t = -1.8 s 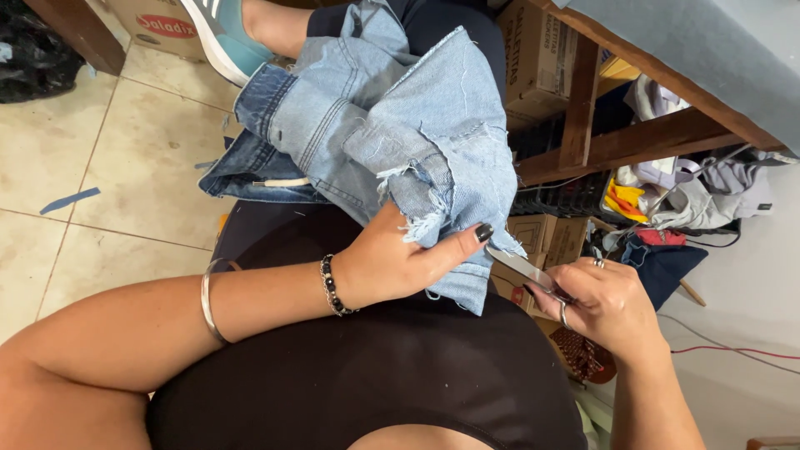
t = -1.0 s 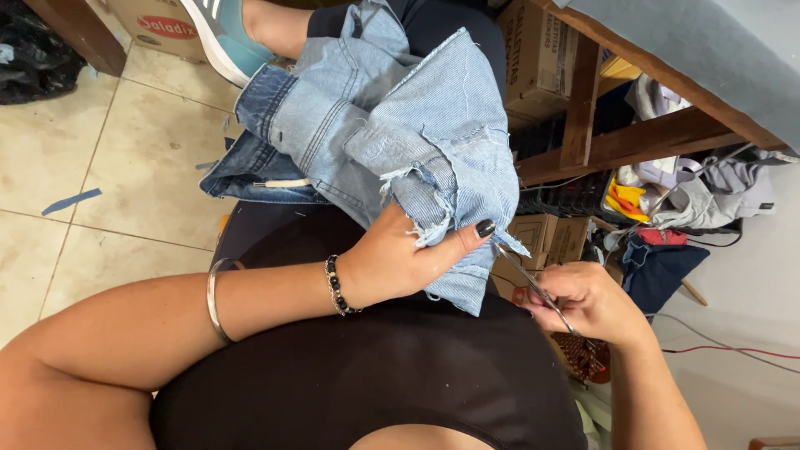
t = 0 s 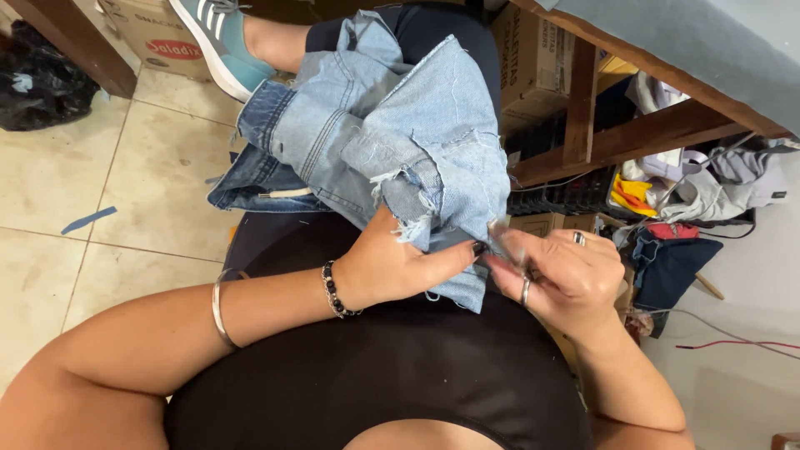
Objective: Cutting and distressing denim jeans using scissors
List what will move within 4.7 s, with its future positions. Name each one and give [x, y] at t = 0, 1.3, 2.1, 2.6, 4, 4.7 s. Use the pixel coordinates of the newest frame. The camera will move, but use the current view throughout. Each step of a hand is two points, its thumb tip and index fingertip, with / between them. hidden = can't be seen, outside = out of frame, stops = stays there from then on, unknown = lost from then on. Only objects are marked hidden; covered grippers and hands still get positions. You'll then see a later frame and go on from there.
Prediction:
light blue denim garment: [381, 150] [482, 221] [387, 161] [383, 158] stops
metal scissors: [512, 256] outside [507, 212] [557, 180] [536, 271] [512, 222]
left hand: [488, 237]/[479, 184] [652, 355]/[610, 367] [473, 210]/[471, 224] [500, 225]/[485, 221] [489, 213]/[476, 228] [488, 235]/[467, 229]
right hand: [488, 253]/[498, 237] [739, 309]/[728, 303] [491, 236]/[501, 224] [513, 225]/[518, 219] [540, 295]/[571, 303] [501, 233]/[512, 233]

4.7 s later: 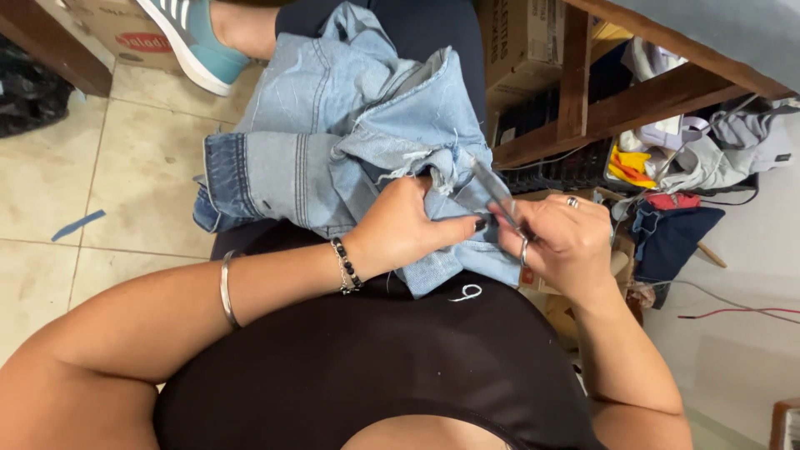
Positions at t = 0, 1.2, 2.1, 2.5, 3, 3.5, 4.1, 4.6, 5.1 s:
metal scissors: [504, 206] [530, 258] [502, 223] [526, 187] [567, 274] [529, 254] [567, 215] [506, 179] [564, 220]
left hand: [479, 223]/[456, 216] [476, 213]/[423, 227] [481, 228]/[445, 223] [469, 233]/[426, 236] [469, 213]/[425, 230] [472, 210]/[438, 226] [470, 225]/[434, 230] [467, 237]/[427, 240] [465, 209]/[419, 226]
right hand: [493, 218]/[504, 218] [536, 287]/[563, 294] [490, 235]/[506, 239] [490, 217]/[496, 212] [548, 298]/[569, 280] [533, 284]/[550, 285] [521, 256]/[522, 241] [489, 210]/[494, 204] [543, 295]/[564, 256]

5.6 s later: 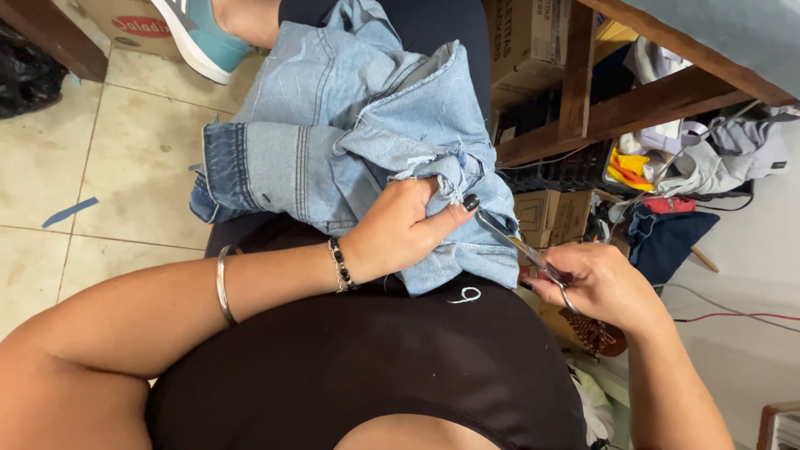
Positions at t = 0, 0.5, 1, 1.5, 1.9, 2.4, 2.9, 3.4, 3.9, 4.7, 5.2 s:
light blue denim garment: [358, 138] [357, 139] [356, 140] [358, 142] [358, 144] [358, 143] [361, 145] [367, 142] [392, 152] [393, 127] [403, 128]
metal scissors: [529, 252] [553, 259] [508, 217] [570, 170] [537, 261] [529, 247] [525, 233] [626, 119] [635, 127] [582, 145] [628, 168]
left hand: [472, 204]/[445, 221] [475, 206]/[435, 224] [472, 231]/[437, 230] [468, 206]/[433, 223] [473, 197]/[443, 217] [474, 199]/[450, 219] [473, 223]/[444, 223] [457, 233]/[425, 236] [458, 190]/[448, 193] [454, 169]/[454, 128] [534, 189]/[511, 147]
right hand: [534, 281]/[565, 284] [542, 278]/[567, 279] [494, 218]/[505, 214] [516, 231]/[532, 215] [535, 302]/[568, 294] [528, 285]/[556, 274] [498, 232]/[507, 226] [551, 181]/[557, 172] [547, 191]/[552, 187] [520, 171]/[529, 165] [557, 202]/[566, 199]

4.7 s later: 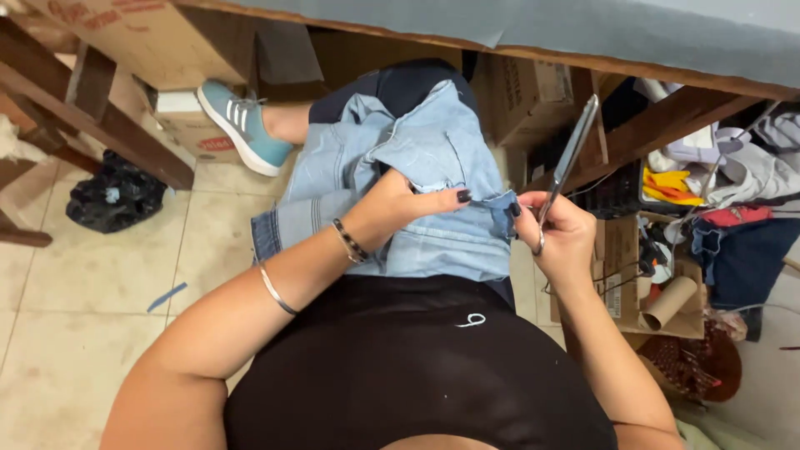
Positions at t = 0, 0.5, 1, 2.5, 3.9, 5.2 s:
metal scissors: [564, 169] [625, 182] [541, 274] [565, 231] [557, 265] [593, 161]
left hand: [450, 208]/[448, 173] [521, 215]/[500, 181] [506, 228]/[504, 204] [517, 218]/[511, 193] [507, 212]/[502, 192] [503, 205]/[493, 182]
right hand: [512, 201]/[519, 195] [563, 224]/[572, 220] [547, 308]/[564, 313] [533, 261]/[541, 240] [553, 310]/[578, 311] [555, 212]/[568, 202]

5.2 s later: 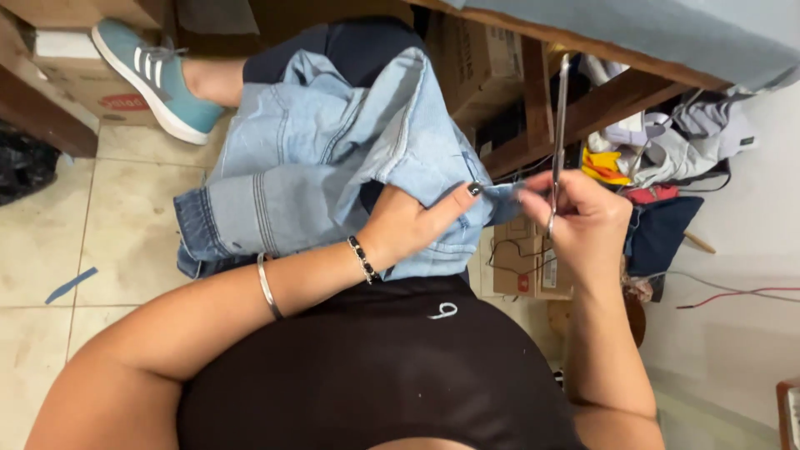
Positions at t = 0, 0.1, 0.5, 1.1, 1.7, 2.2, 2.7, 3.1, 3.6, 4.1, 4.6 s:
metal scissors: [559, 144] [568, 174] [515, 251] [511, 233] [518, 145] [520, 244] [508, 227] [523, 219] [488, 140] [553, 196] [503, 226]
left hand: [469, 188]/[456, 162] [465, 183]/[453, 159] [464, 185]/[454, 157] [462, 187]/[451, 157] [457, 181]/[444, 159] [456, 187]/[444, 160] [457, 190]/[444, 160] [457, 188]/[444, 159] [454, 179]/[432, 166] stops
right hand: [519, 196]/[532, 185] [518, 240]/[539, 218] [510, 304]/[532, 293] [506, 283]/[530, 278] [486, 180]/[488, 173] [515, 294]/[536, 284] [503, 275]/[529, 270] [500, 274]/[515, 255] [477, 176]/[483, 171] [507, 254]/[530, 233] [493, 277]/[518, 272]

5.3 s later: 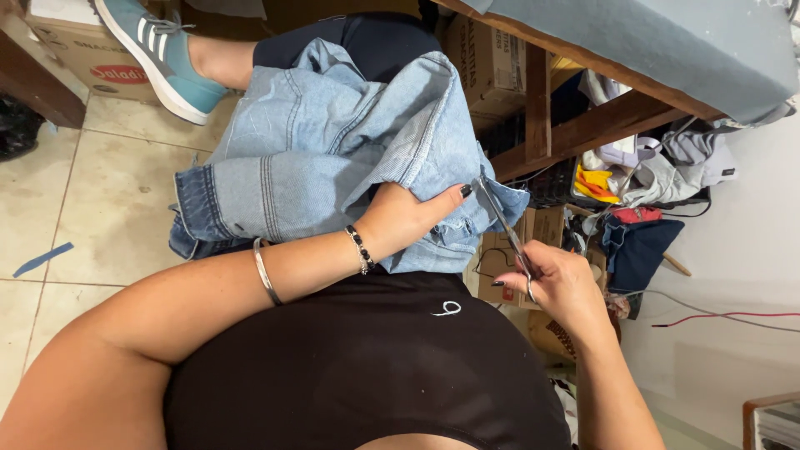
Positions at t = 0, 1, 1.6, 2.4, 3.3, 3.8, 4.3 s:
metal scissors: [510, 233] [506, 230] [505, 131] [556, 192] [506, 232] [502, 228] [505, 125]
left hand: [466, 177]/[442, 160] [463, 190]/[438, 175] [466, 176]/[443, 168] [466, 178]/[438, 177] [460, 180]/[441, 173] [460, 186]/[439, 179] [450, 183]/[430, 167]
right hand: [497, 281]/[522, 276] [493, 279]/[514, 277] [483, 172]/[490, 166] [505, 246]/[523, 235] [494, 278]/[515, 277] [490, 276]/[509, 273] [480, 169]/[487, 162]

